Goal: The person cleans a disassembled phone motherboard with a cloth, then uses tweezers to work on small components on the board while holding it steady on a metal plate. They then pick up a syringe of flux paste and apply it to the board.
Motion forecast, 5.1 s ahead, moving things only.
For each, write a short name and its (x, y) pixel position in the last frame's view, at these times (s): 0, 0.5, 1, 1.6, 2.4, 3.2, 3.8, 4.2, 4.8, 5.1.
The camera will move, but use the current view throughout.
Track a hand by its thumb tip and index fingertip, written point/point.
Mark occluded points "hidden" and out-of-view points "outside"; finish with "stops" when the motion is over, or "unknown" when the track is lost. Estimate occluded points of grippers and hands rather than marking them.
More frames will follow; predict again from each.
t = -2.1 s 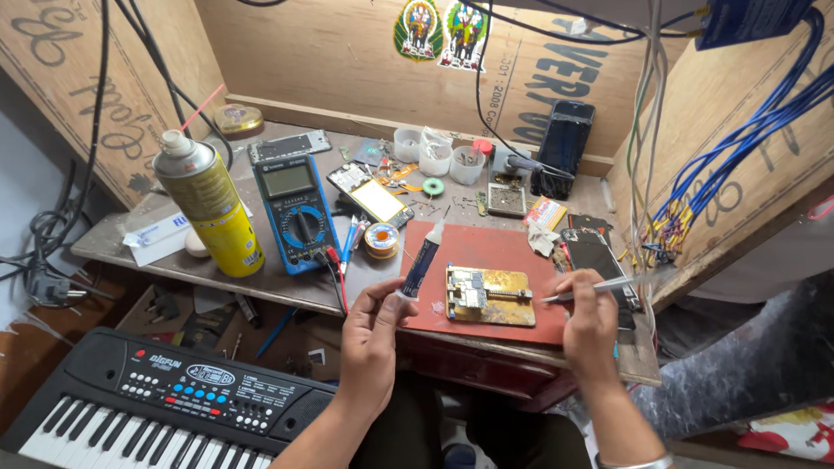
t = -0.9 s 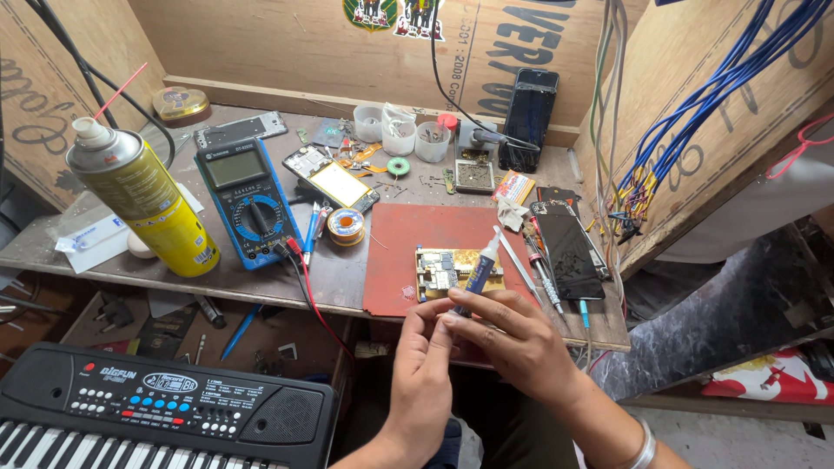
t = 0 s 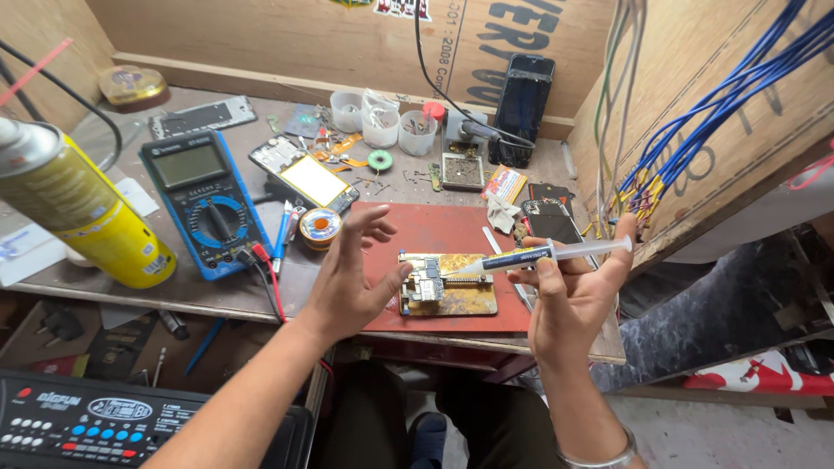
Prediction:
flux paste syringe with blue label: (545, 255) (529, 257) stops
left hand: (406, 269)/(383, 215) (415, 294)/(412, 249) (421, 312)/(418, 264) (427, 320)/(424, 270) (425, 316)/(422, 271) (425, 317)/(422, 272) (427, 316)/(422, 272) (428, 317)/(423, 272) (427, 317)/(425, 285) (426, 316)/(424, 285)
right hand: (548, 258)/(625, 221) (529, 265)/(616, 236) (530, 266)/(612, 233) (529, 262)/(604, 227) (528, 263)/(602, 225) (529, 264)/(599, 225) (525, 266)/(597, 230) stops

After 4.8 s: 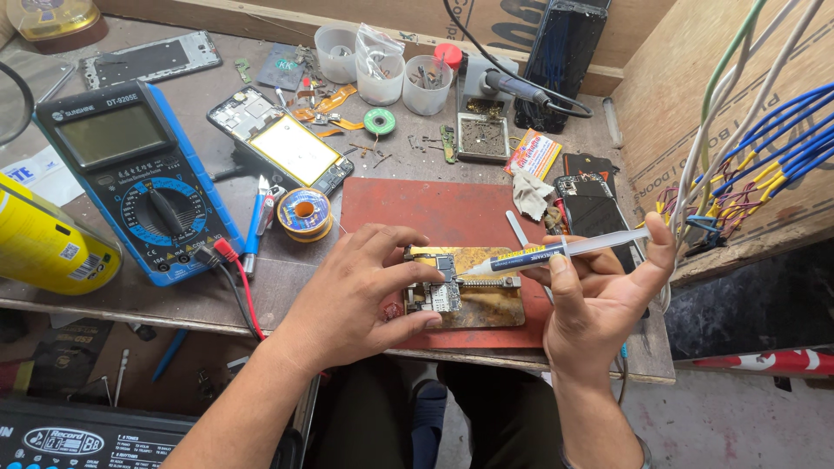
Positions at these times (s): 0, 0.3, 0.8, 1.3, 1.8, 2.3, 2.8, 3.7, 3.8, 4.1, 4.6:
left hand: (435, 320)/(433, 281) (434, 319)/(433, 281) (435, 320)/(433, 279) (436, 318)/(434, 279) (435, 318)/(434, 278) (436, 318)/(435, 278) (437, 318)/(435, 280) (438, 316)/(428, 257) stops

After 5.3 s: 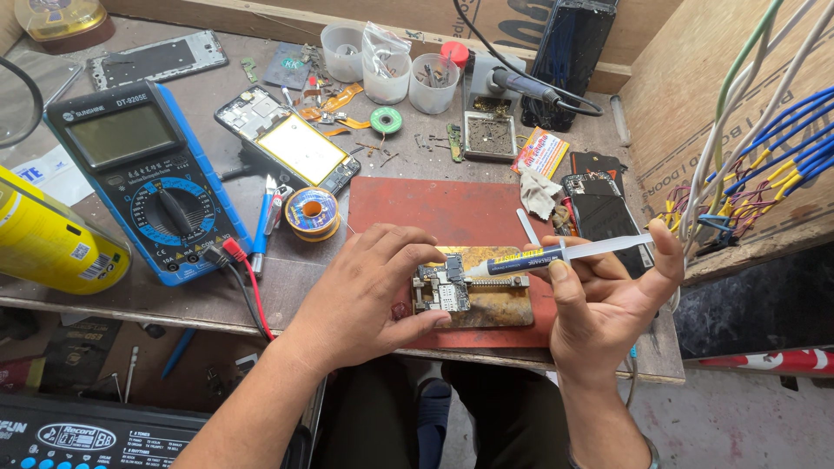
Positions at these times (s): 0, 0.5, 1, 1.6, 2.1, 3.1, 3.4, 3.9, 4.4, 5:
flux paste syringe with blue label: (559, 254) (560, 256) (560, 256) (561, 258) (564, 258) (565, 260) (566, 260) (566, 260) (580, 258) (587, 233)
right hand: (558, 264)/(652, 232) (560, 266)/(652, 233) (559, 265)/(651, 233) (564, 267)/(656, 236) (566, 267)/(658, 238) (567, 267)/(661, 240) (567, 267)/(662, 240) (569, 268)/(663, 241) (585, 264)/(687, 241) (596, 249)/(680, 224)

